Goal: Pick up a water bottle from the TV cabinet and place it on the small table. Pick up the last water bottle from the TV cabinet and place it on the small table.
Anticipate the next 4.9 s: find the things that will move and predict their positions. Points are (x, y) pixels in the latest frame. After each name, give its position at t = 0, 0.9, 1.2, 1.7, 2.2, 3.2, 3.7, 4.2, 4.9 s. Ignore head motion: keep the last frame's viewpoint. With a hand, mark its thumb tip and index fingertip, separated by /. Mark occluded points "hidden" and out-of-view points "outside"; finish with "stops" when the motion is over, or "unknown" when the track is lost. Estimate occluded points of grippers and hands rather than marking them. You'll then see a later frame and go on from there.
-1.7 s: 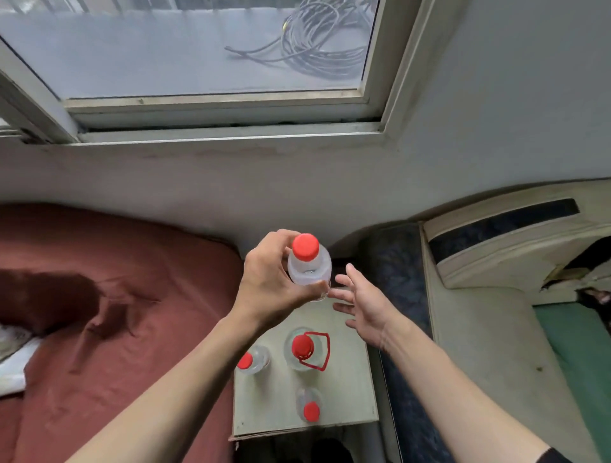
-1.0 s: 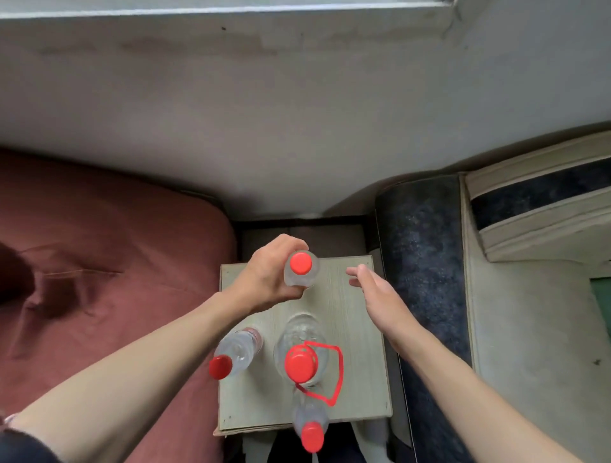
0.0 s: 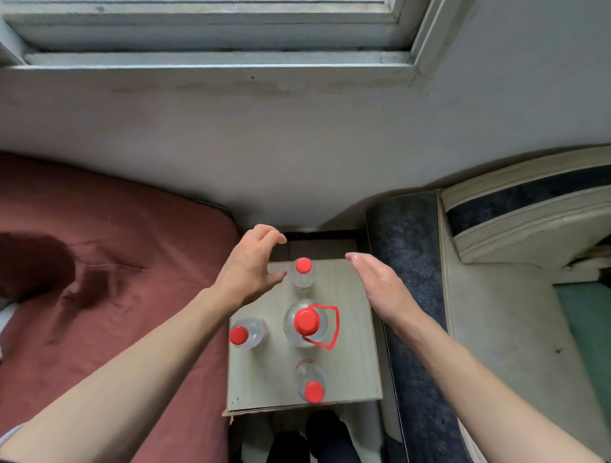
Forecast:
left hand: (283, 276)/(282, 244) (264, 319)/(249, 263) (287, 400)/(261, 318) outside unknown
right hand: (353, 256)/(342, 256) (375, 337)/(399, 253) (438, 414)/(459, 299) outside unknown

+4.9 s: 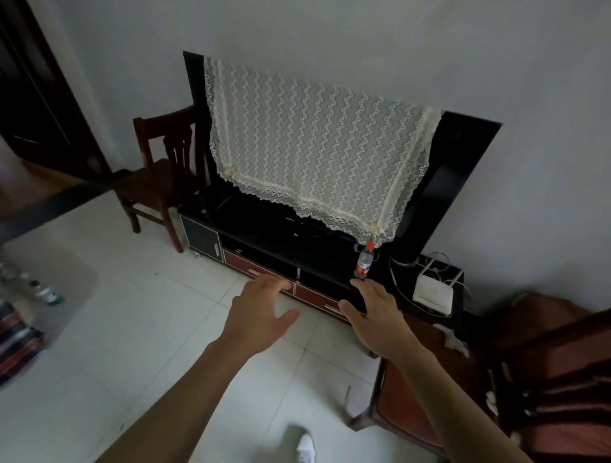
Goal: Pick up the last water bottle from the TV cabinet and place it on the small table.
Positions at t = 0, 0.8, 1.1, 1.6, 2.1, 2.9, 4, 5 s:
small clear water bottle with red cap: (364, 262) (364, 262) (364, 262) (364, 262) (364, 262) (365, 262) (410, 235) (436, 232)
left hand: (299, 307)/(290, 283) (339, 200)/(335, 190) (339, 197)/(339, 189) (364, 207)/(365, 202) (368, 228)/(370, 223) (365, 260)/(371, 248) (412, 228)/(417, 220) (423, 220)/(443, 207)
right hand: (341, 299)/(352, 278) (371, 202)/(383, 197) (367, 195)/(382, 193) (386, 212)/(398, 215) (387, 228)/(400, 233) (376, 261)/(386, 267) (423, 249)/(433, 258) (421, 256)/(420, 262)

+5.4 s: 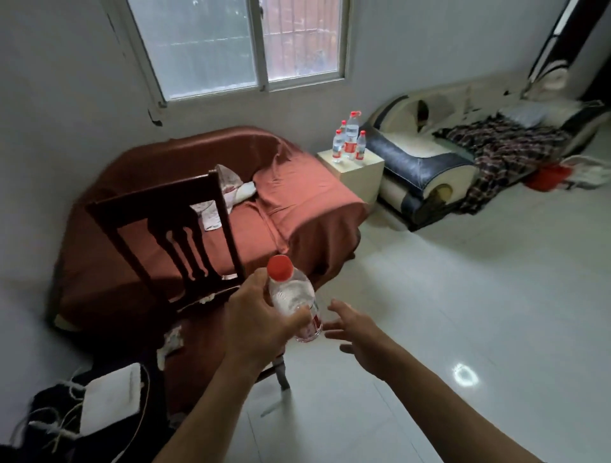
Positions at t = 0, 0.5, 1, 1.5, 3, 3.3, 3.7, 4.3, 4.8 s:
small clear water bottle with red cap: (294, 299) (510, 263) (534, 211) (506, 146) (467, 74) (451, 72) (446, 69) (416, 72) (392, 77)
left hand: (309, 310)/(289, 282) (530, 275)/(505, 248) (549, 218)/(534, 192) (521, 152)/(507, 135) (476, 76)/(466, 69) (457, 75)/(450, 67) (452, 72)/(444, 64) (422, 73)/(413, 68) (398, 74)/(388, 76)
right hand: (332, 299)/(325, 307) (519, 276)/(492, 288) (544, 229)/(518, 243) (513, 167)/(493, 183) (469, 92)/(455, 106) (459, 88)/(447, 100) (451, 86)/(440, 97) (419, 87)/(414, 96) (396, 93)/(391, 101)

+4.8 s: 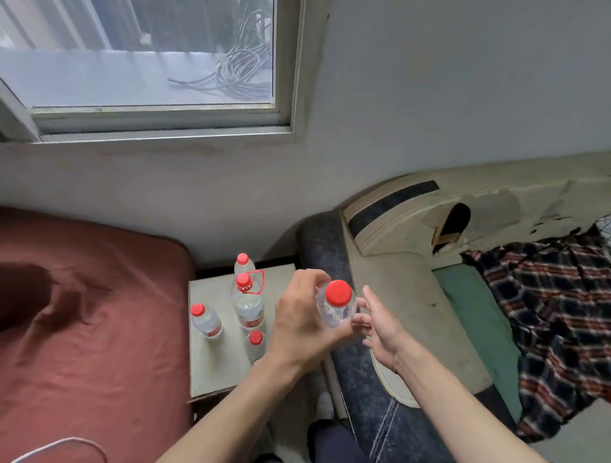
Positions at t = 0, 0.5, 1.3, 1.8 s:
small clear water bottle with red cap: (337, 305) (323, 273) (298, 284) (295, 294)
left hand: (362, 315)/(332, 284) (333, 282)/(317, 263) (307, 289)/(291, 277) (304, 300)/(289, 286)
right hand: (365, 290)/(345, 306) (350, 265)/(333, 279) (337, 270)/(329, 277) (330, 277)/(323, 284)

